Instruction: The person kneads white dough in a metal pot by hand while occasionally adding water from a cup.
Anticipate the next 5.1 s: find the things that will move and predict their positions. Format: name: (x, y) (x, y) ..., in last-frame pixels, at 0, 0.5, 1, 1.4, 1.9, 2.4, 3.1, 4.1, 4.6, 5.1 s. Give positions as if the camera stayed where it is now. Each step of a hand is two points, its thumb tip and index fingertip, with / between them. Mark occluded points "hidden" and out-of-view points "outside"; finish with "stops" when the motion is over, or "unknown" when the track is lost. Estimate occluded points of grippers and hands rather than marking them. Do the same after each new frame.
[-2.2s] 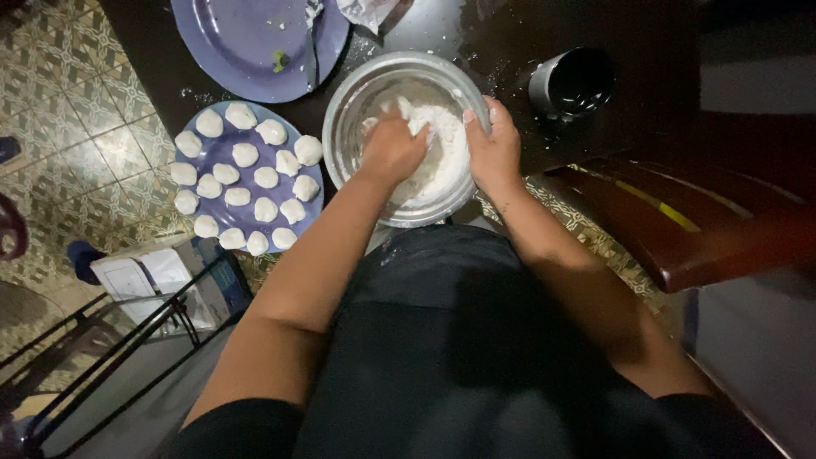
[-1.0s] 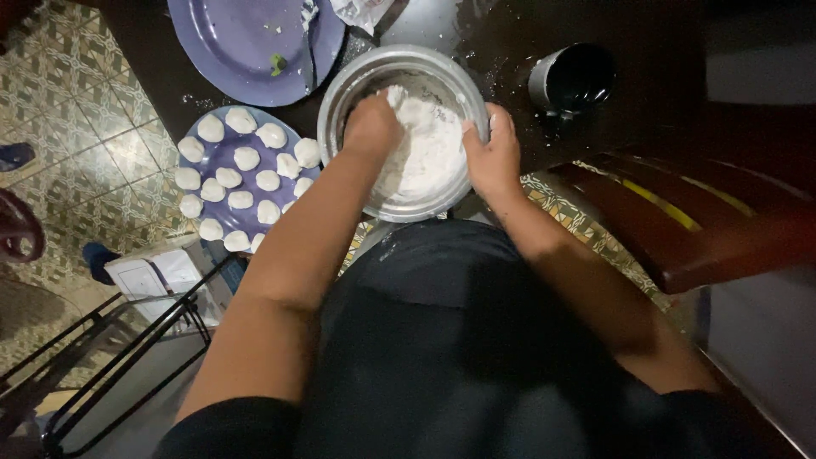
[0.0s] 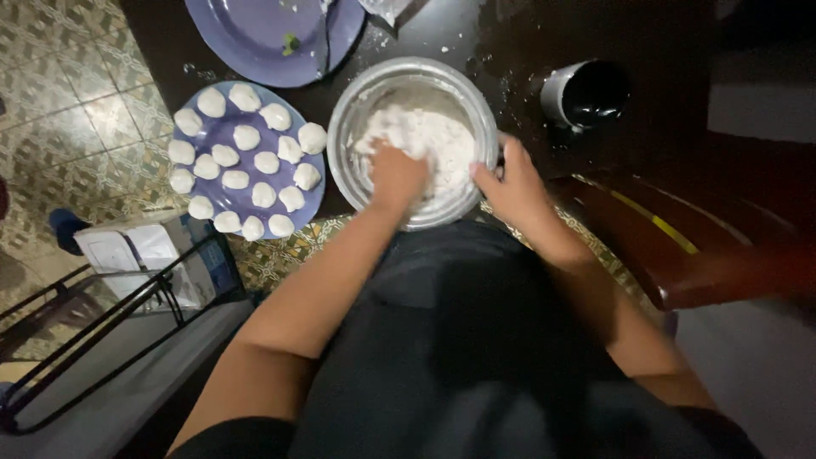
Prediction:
metal pot: (412, 143) (420, 140) (432, 128) (432, 128) (432, 128) (432, 128) (432, 128) (441, 124) (438, 118) (436, 115)
white mug with black interior: (584, 94) (584, 94) (584, 94) (584, 94) (549, 67) (494, 71) (587, 63) (586, 93) stops
white dough mass: (423, 145) (429, 143) (436, 132) (432, 134) (440, 136) (416, 136) (450, 127) (445, 133) (436, 130) (436, 120)
left hand: (437, 159)/(382, 145) (436, 146)/(399, 143) (462, 159)/(425, 112) (440, 170)/(438, 149) (466, 126)/(443, 118) (464, 119)/(467, 107) (460, 138)/(437, 90) (428, 122)/(449, 96) (427, 145)/(401, 137) (433, 108)/(415, 108)
right hand: (476, 168)/(495, 139) (475, 179)/(488, 147) (585, 170)/(578, 172) (609, 122)/(568, 139) (542, 119)/(550, 143) (484, 137)/(509, 129) (592, 99)/(569, 129) (489, 138)/(510, 109) (493, 109)/(503, 84) (487, 110)/(496, 90)

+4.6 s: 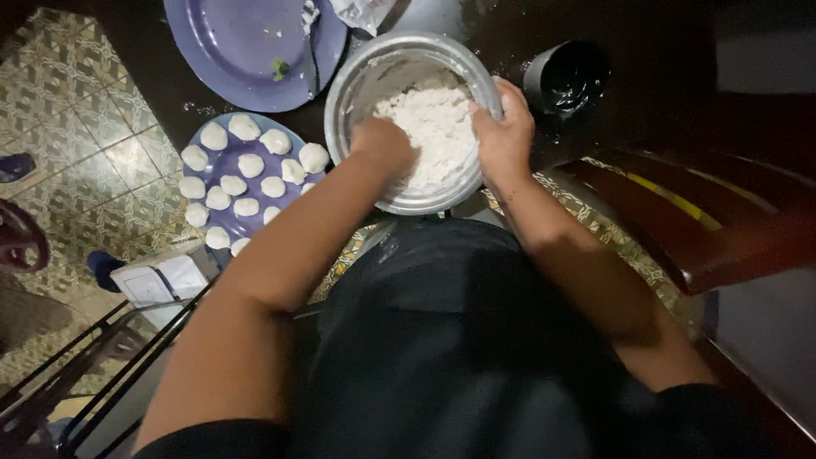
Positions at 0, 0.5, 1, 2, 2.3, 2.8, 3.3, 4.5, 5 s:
left hand: (418, 151)/(393, 146) (421, 114)/(405, 116) (470, 128)/(445, 97) (428, 145)/(411, 121) (416, 156)/(406, 103) (435, 148)/(434, 146) (411, 129)/(412, 126) (400, 121)/(396, 111) (428, 162)/(442, 135)
right hand: (475, 108)/(483, 82) (470, 110)/(478, 88) (474, 98)/(479, 83) (468, 101)/(475, 87) (474, 99)/(480, 87) (478, 105)/(486, 94) (475, 101)/(480, 89) (572, 143)/(588, 127) (560, 113)/(546, 125)

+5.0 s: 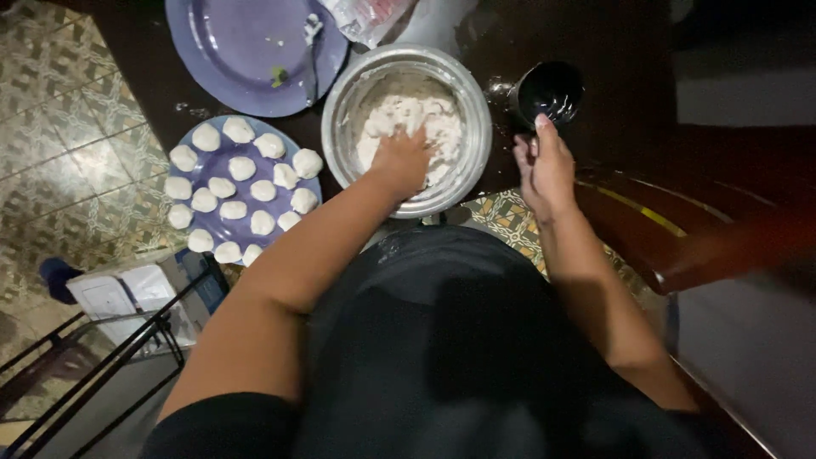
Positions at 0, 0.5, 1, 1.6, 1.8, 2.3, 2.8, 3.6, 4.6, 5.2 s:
white mug with black interior: (547, 94) (490, 81) (528, 67) (551, 102) stops
white dough mass: (412, 133) (397, 131) (410, 131) (413, 148) (413, 142) (417, 140) (417, 149) stops
left hand: (422, 166)/(435, 141) (447, 149)/(432, 133) (435, 159)/(433, 121) (430, 139)/(415, 135) (409, 157)/(402, 135) (426, 124)/(391, 104) (406, 180)/(412, 149) (449, 185)/(455, 162) (434, 161)/(396, 162) (438, 149)/(446, 138)
right hand: (546, 122)/(533, 134) (477, 144)/(495, 129) (527, 109)/(521, 117) (555, 123)/(542, 151) (559, 125)/(542, 139) (456, 158)/(472, 124) (469, 126)/(473, 99) (471, 126)/(482, 96) (458, 133)/(462, 105) (459, 132)/(466, 120)

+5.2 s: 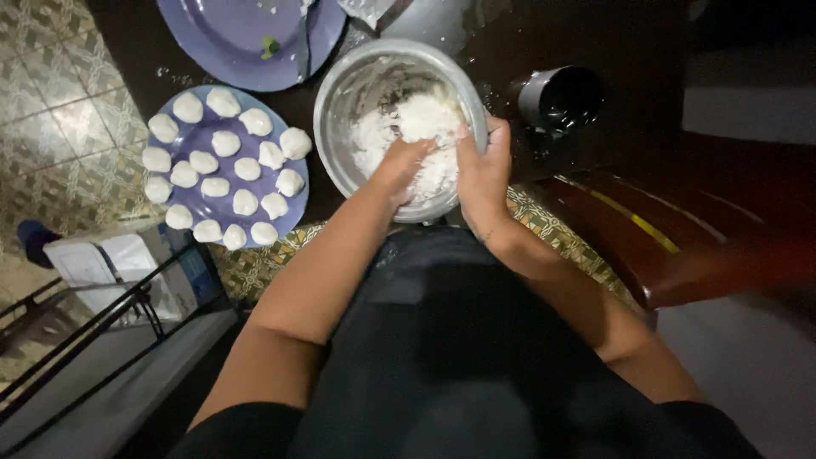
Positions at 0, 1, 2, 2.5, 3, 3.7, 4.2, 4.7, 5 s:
white dough mass: (411, 138) (427, 126) (418, 131) (421, 127) (405, 130) (410, 135) (403, 129) (417, 138) (405, 143)
left hand: (437, 141)/(446, 129) (400, 124)/(381, 103) (390, 135)/(391, 125) (431, 125)/(402, 114) (420, 156)/(418, 150) (425, 152)/(428, 160) (450, 137)/(446, 132) (407, 110)/(386, 124) (461, 164)/(444, 123)
right hand: (462, 128)/(471, 115) (475, 114)/(481, 107) (468, 117)/(477, 100) (473, 116)/(484, 102) (446, 202)/(458, 189) (474, 135)/(502, 93) (459, 179)/(482, 146) (466, 152)/(486, 113) (476, 143)/(490, 115)

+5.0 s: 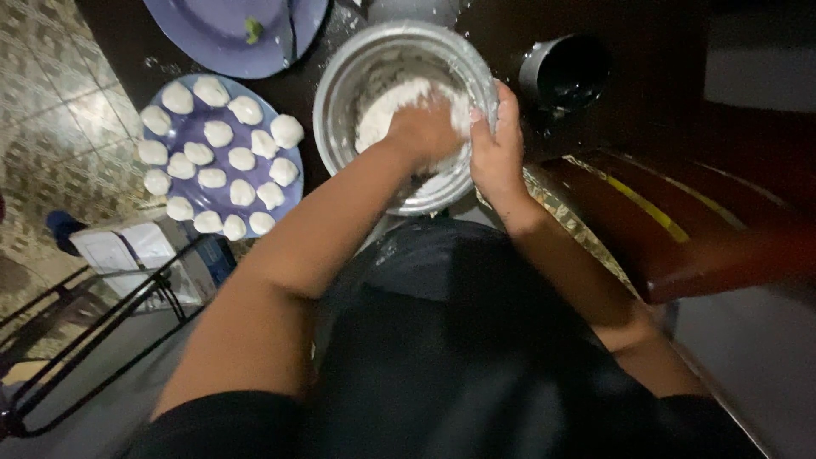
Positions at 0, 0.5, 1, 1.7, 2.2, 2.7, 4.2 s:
white mug with black interior: (565, 73) (565, 73) (565, 73) (565, 73) (565, 73) (565, 73) (509, 54)
white dough mass: (403, 117) (420, 130) (422, 126) (423, 122) (413, 123) (417, 118) (407, 108)
left hand: (462, 137)/(444, 94) (410, 143)/(414, 123) (440, 109)/(453, 122) (440, 102)/(413, 71) (395, 171)/(401, 133) (421, 144)/(397, 125) (439, 128)/(441, 121)
right hand: (477, 112)/(490, 80) (474, 111)/(491, 82) (476, 105)/(490, 74) (472, 100)/(484, 67) (462, 81)/(470, 40) (555, 120)/(578, 103) (496, 118)/(512, 107)

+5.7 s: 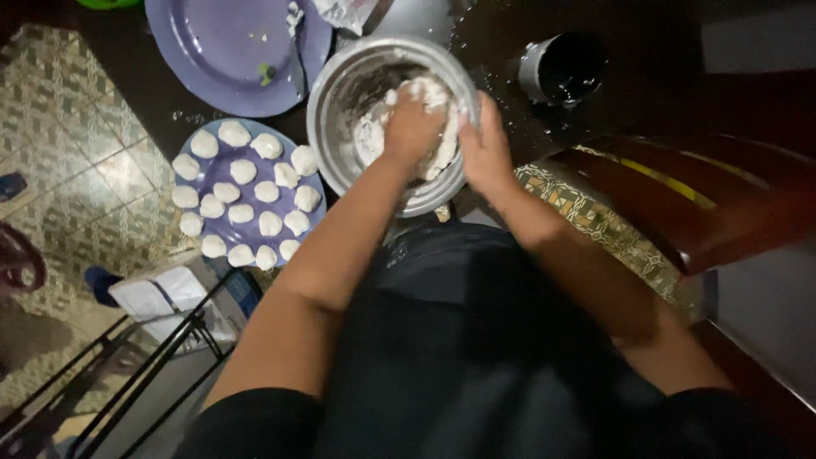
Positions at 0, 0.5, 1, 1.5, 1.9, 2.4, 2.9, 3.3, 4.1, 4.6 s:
metal pot: (394, 126) (391, 134) (387, 127) (386, 135) (391, 135) (396, 158) (396, 152) (399, 149) (411, 150) (426, 153)
white dough mass: (408, 129) (407, 140) (406, 133) (401, 137) (406, 138) (412, 153) (406, 151) (404, 144) (422, 152) (434, 158)
left hand: (441, 109)/(416, 85) (412, 184)/(412, 153) (412, 137)/(397, 120) (388, 144)/(366, 107) (431, 171)/(426, 139) (423, 170)/(426, 139) (407, 165)/(374, 124) (429, 170)/(424, 162) (413, 129)/(396, 124) (454, 179)/(449, 148)
right hand: (464, 123)/(471, 93) (460, 103)/(465, 92) (443, 100)/(454, 80) (455, 131)/(464, 99) (441, 90)/(444, 61) (409, 99)/(405, 71) (411, 97)/(410, 59) (460, 158)/(474, 120) (468, 144)/(473, 111) (461, 106)/(460, 82)

